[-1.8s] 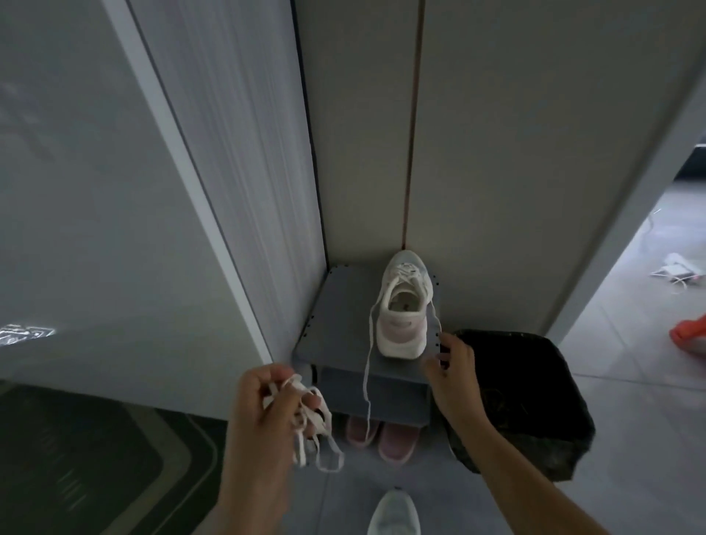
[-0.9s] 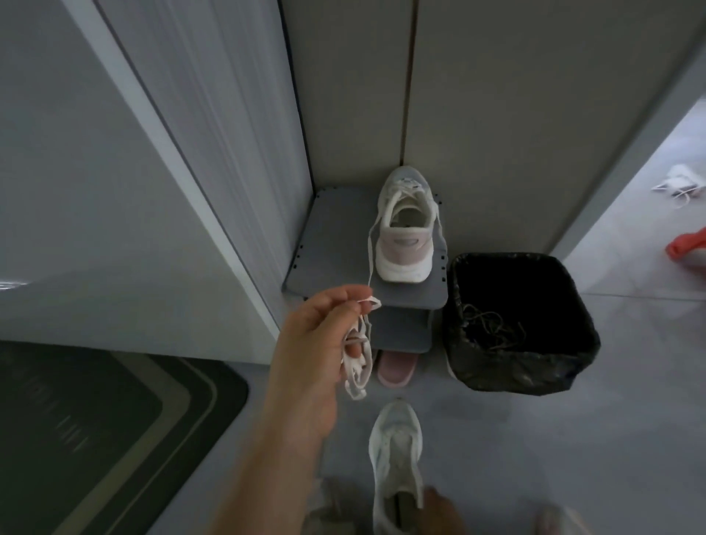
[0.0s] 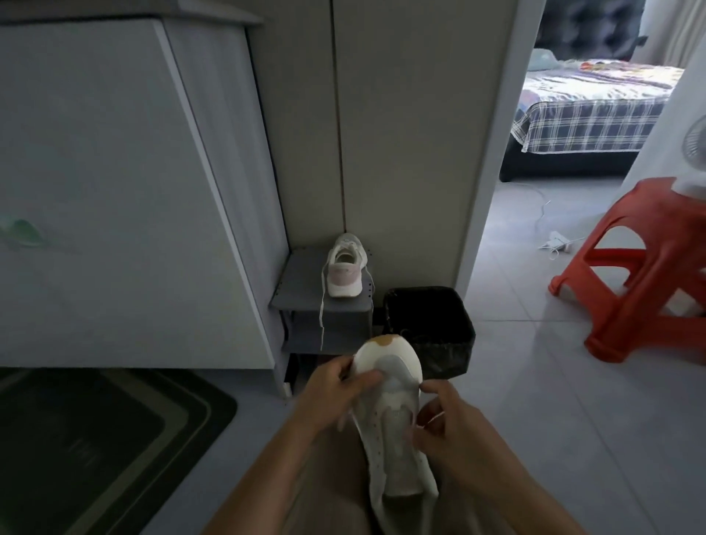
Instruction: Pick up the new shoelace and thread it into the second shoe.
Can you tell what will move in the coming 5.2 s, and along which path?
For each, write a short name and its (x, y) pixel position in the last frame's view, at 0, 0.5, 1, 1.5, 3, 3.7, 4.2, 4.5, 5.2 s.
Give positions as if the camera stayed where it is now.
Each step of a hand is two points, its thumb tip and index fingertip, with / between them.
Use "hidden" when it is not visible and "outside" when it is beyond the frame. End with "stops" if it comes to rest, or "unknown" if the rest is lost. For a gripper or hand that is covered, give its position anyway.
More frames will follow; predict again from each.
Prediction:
white shoelace: hidden (371, 372) (353, 422) (430, 398) (433, 388) (418, 400) stops
left hand: (385, 369)/(377, 363) (355, 345)/(374, 328) (265, 365)/(280, 372) (423, 384)/(436, 386) (424, 368)/(433, 371) (413, 415)/(366, 372) (401, 401)/(363, 376) (402, 402)/(363, 376) (411, 399)/(365, 369)
right hand: (404, 421)/(412, 380) (371, 395)/(385, 372) (520, 358)/(506, 364) (452, 388)/(438, 403) (429, 371)/(428, 375) (421, 397)/(421, 397) stops

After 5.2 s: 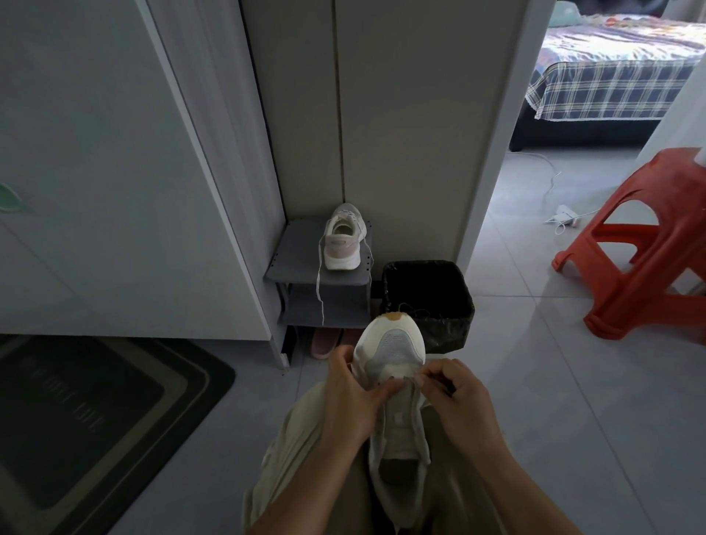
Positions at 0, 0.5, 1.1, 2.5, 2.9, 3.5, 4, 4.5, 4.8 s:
white shoelace: (408, 379) (408, 379) (408, 378) (390, 378) (390, 379) (382, 375) (382, 384) (387, 375) (356, 369)
left hand: (406, 377)/(359, 345) (407, 376)/(359, 345) (395, 375)/(357, 349) (364, 379)/(359, 386) (286, 369)/(284, 348) (314, 358)/(311, 373) (383, 397)/(387, 416) (319, 348)/(324, 344) (253, 323)/(261, 322)
right hand: (416, 375)/(416, 377) (416, 377)/(413, 378) (416, 378)/(416, 366) (411, 375)/(413, 371) (408, 369)/(408, 378) (424, 374)/(419, 383) (416, 369)/(414, 383) (431, 372)/(430, 388) (419, 359)/(421, 379)

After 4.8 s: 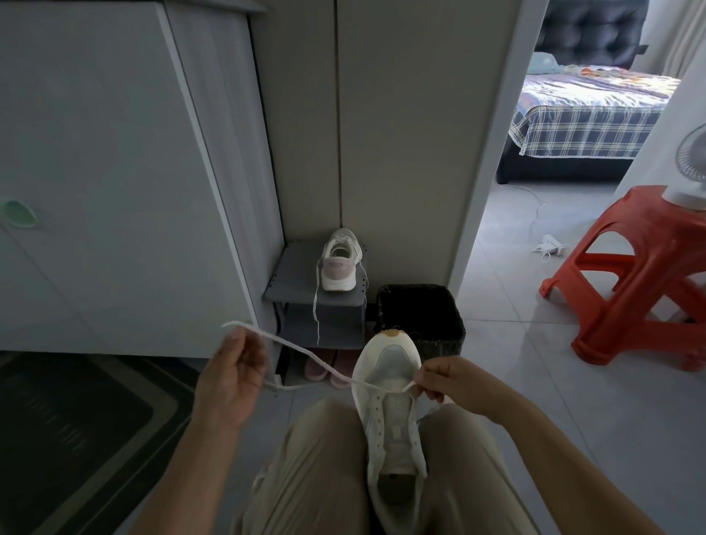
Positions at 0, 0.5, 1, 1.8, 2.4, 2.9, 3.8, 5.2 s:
white shoelace: (353, 382) (398, 390) (397, 386) (380, 357) (367, 359) (359, 353) (398, 382) (398, 384)
left hand: (256, 336)/(264, 335) (387, 382)/(392, 393) (358, 334)/(364, 336) (326, 229)/(337, 232) (240, 218)/(254, 219) (291, 233)/(303, 233) (386, 376)/(391, 391) (387, 380)/(392, 400)
right hand: (412, 373)/(414, 392) (410, 382)/(413, 395) (430, 358)/(442, 368) (444, 297)/(442, 304) (427, 337)/(428, 335) (418, 310)/(432, 308) (410, 378)/(412, 396) (408, 380)/(401, 395)

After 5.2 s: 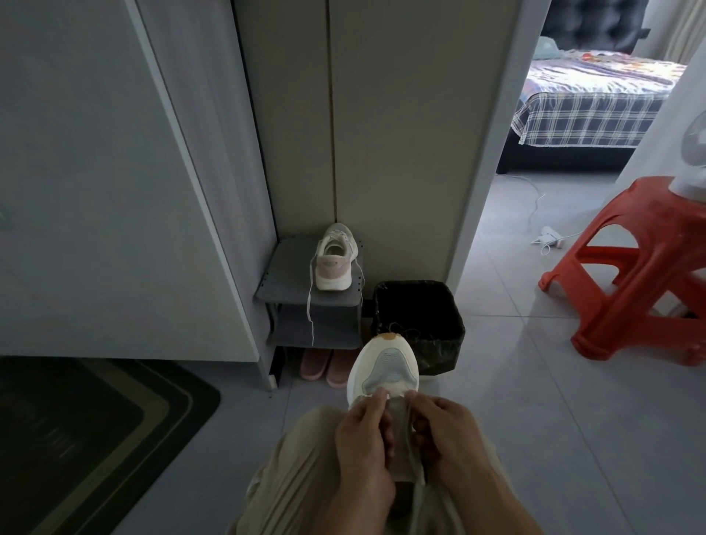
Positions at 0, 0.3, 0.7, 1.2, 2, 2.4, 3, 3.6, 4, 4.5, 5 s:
white shoelace: (396, 397) (390, 398) (388, 397) (387, 399) (386, 398) (382, 399) (378, 402) (425, 388) (386, 385) (410, 387) (356, 403)
left hand: (384, 393)/(389, 417) (381, 399)/(389, 414) (373, 396)/(388, 407) (359, 397)/(376, 405) (335, 388)/(342, 393) (273, 390)/(279, 391) (211, 424)/(220, 424) (441, 377)/(444, 356) (326, 373)/(321, 380) (410, 378)/(413, 379) (362, 378)/(367, 384)
right hand: (407, 392)/(400, 409) (405, 401)/(411, 393) (401, 402)/(399, 394) (409, 390)/(415, 403) (431, 393)/(438, 400) (473, 396)/(478, 405) (489, 398)/(499, 411) (423, 363)/(429, 372) (475, 390)/(477, 397) (414, 377)/(419, 384) (367, 383)/(361, 380)

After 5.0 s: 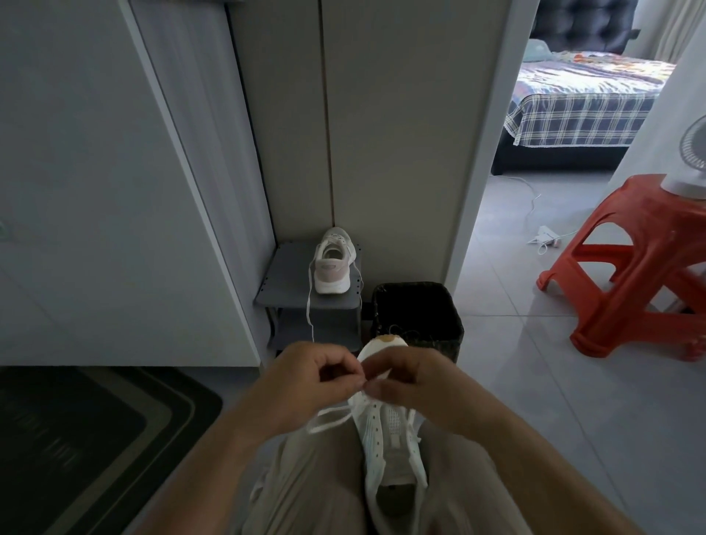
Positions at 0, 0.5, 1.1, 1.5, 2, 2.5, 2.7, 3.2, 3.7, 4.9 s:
white sneaker with tan toe tip: (392, 434) (392, 434) (392, 434) (392, 434) (397, 430) (399, 431) (400, 431) (401, 431) (406, 431) (398, 429)
white shoelace: (355, 400) (357, 392) (379, 410) (388, 408) (359, 403) (342, 407) (342, 408) (344, 406) (348, 401) (358, 395)
left hand: (361, 377)/(365, 382) (275, 362)/(278, 367) (389, 433)/(400, 415) (403, 439)/(404, 436) (401, 407)/(403, 414) (408, 397)/(408, 397) (406, 394)/(406, 394) (418, 426)/(413, 427) (405, 394)/(407, 399) (405, 398)/(409, 396)
right hand: (366, 381)/(360, 379) (422, 398)/(420, 418) (381, 419)/(386, 428) (397, 432)/(398, 441) (403, 397)/(412, 387) (409, 398)/(413, 395) (409, 395)/(412, 394) (409, 398)/(412, 396) (413, 400)/(416, 387) (416, 391)/(416, 396)

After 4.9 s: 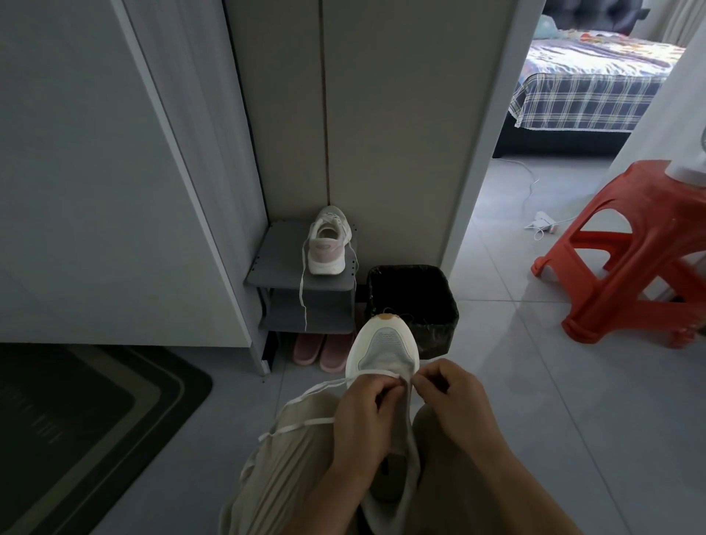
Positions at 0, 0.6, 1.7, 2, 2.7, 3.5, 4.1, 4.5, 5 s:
white shoelace: (353, 379) (385, 389) (387, 381) (393, 379) (409, 381) (407, 384) (390, 377) (405, 382) (387, 377)
left hand: (401, 384)/(405, 381) (316, 393)/(320, 365) (380, 380)/(379, 373) (381, 372)/(378, 376) (408, 375)/(409, 373) (409, 379)/(400, 377) (384, 393)/(360, 366) (403, 381)/(400, 373) (355, 393)/(356, 382)
right hand: (413, 376)/(413, 381) (582, 424)/(595, 415) (407, 393)/(403, 370) (443, 380)/(443, 382) (409, 392)/(406, 386) (408, 380)/(416, 394) (409, 382)/(412, 385) (414, 382)/(425, 395) (426, 377)/(429, 387)

